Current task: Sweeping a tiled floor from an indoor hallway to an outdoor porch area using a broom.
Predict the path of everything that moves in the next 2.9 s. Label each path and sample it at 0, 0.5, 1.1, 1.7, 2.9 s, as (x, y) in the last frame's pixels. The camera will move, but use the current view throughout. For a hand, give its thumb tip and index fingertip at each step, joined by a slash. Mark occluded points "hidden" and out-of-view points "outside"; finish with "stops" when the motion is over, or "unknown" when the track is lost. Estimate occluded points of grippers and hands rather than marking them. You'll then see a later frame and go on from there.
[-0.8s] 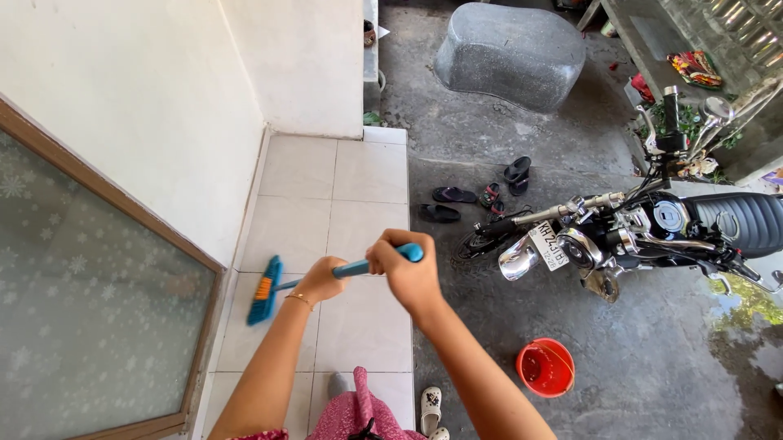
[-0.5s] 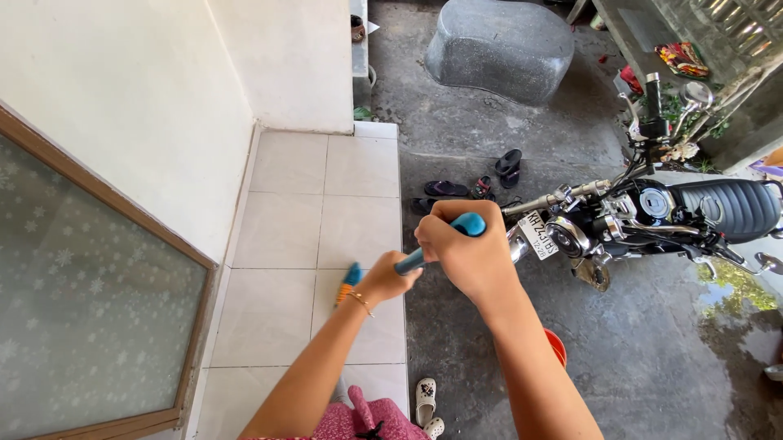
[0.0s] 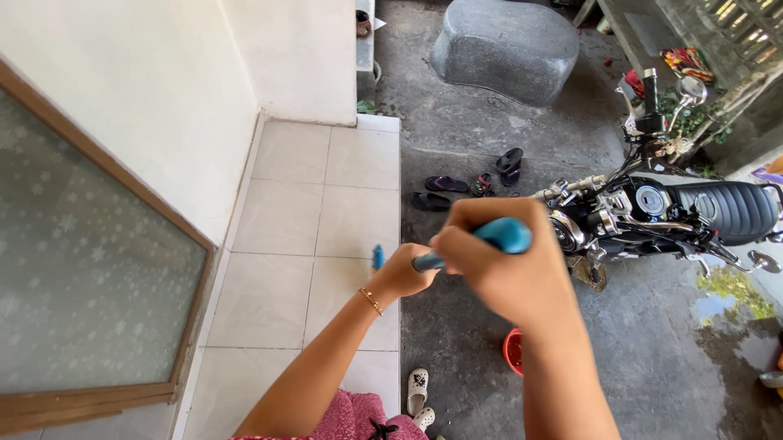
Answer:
blue broom: (425, 262) (307, 316) (449, 308) (328, 399) outside
left hand: (430, 265)/(435, 273) (311, 310)/(307, 317) (451, 332)/(446, 326) (351, 371)/(340, 380) outside
right hand: (442, 237)/(452, 260) (344, 306)/(338, 317) (417, 335)/(432, 360) (369, 433)/outside outside

